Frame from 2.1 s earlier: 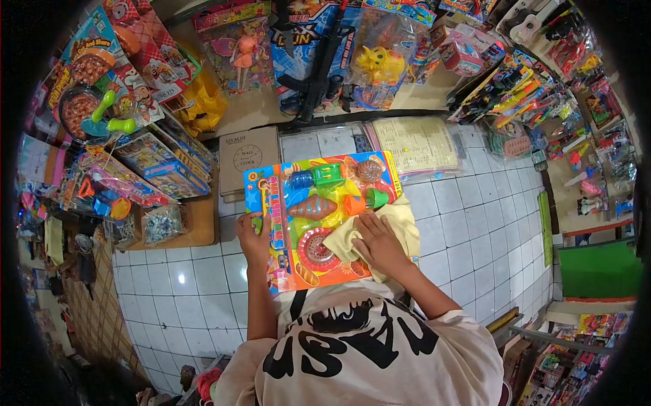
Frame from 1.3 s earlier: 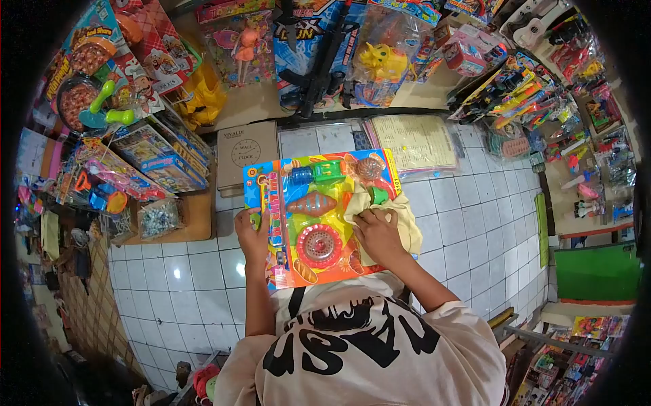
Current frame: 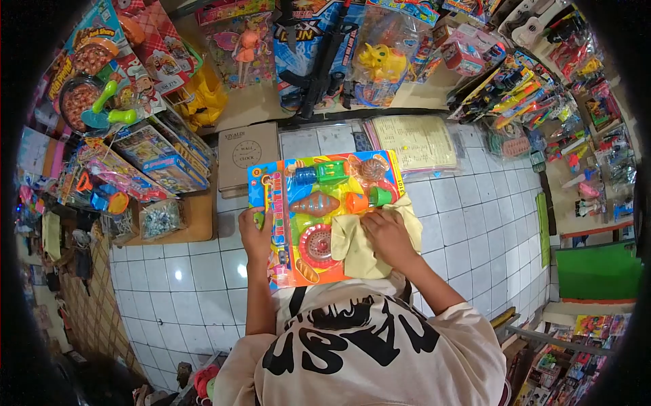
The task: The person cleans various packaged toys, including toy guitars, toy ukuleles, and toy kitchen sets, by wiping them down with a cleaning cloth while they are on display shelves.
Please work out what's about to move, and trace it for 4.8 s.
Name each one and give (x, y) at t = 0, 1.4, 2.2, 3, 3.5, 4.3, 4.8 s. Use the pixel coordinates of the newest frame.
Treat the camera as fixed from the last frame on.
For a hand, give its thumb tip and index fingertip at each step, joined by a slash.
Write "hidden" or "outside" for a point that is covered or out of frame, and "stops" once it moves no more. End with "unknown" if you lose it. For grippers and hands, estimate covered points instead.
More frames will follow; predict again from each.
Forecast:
pale yellow cleaning cloth: (372, 238) (392, 236) (364, 211) (363, 211) (371, 215) (367, 224) (374, 225)
right hand: (369, 237)/(365, 219) (345, 240)/(359, 225) (300, 206)/(301, 190) (301, 221)/(287, 204) (335, 238)/(314, 226) (302, 250)/(291, 240) (329, 254)/(323, 252)

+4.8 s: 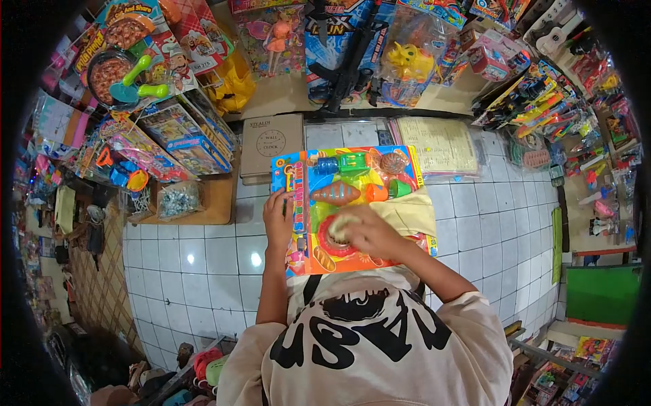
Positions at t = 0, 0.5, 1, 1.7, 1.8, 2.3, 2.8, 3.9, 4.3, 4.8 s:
pale yellow cleaning cloth: (395, 216) (397, 218) (400, 216) (403, 221) (435, 213) (414, 223) (428, 225) (440, 226) (410, 230) (421, 228)
right hand: (348, 241)/(343, 239) (366, 258)/(352, 247) (354, 226)/(349, 215) (412, 230)/(402, 221) (456, 211)/(446, 202) (420, 234)/(411, 214) (424, 231)/(419, 223) (441, 241)/(437, 231) (396, 245)/(385, 231) (419, 240)/(415, 230)

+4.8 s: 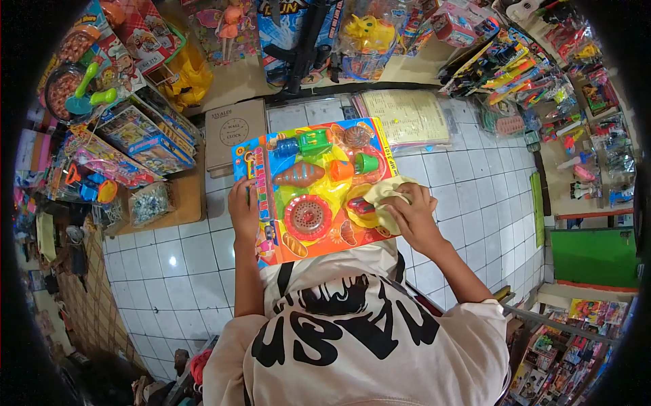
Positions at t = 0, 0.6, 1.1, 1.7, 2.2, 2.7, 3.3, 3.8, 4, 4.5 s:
right hand: (390, 214)/(385, 204) (355, 226)/(348, 213) (357, 224)/(349, 215) (356, 219)/(349, 213) (362, 227)/(359, 222) (350, 217)/(346, 211) (347, 222)/(346, 217) (350, 216)/(342, 208) (358, 235)/(348, 228) (361, 218)/(356, 210)

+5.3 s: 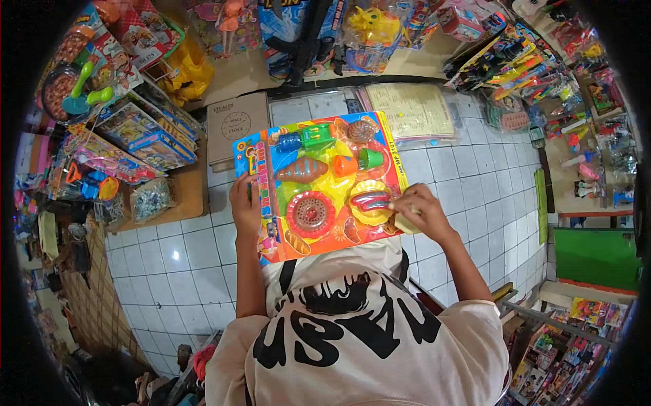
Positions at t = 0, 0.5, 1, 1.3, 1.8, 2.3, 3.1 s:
pale yellow cleaning cloth: (406, 219) (401, 203) (396, 203) (402, 210) (398, 210) (402, 201) (439, 214)
right hand: (399, 209)/(397, 204) (375, 188)/(376, 181) (391, 198)/(389, 193) (396, 215)/(395, 200) (399, 227)/(393, 201) (403, 211)/(395, 198) (453, 213)/(451, 196)

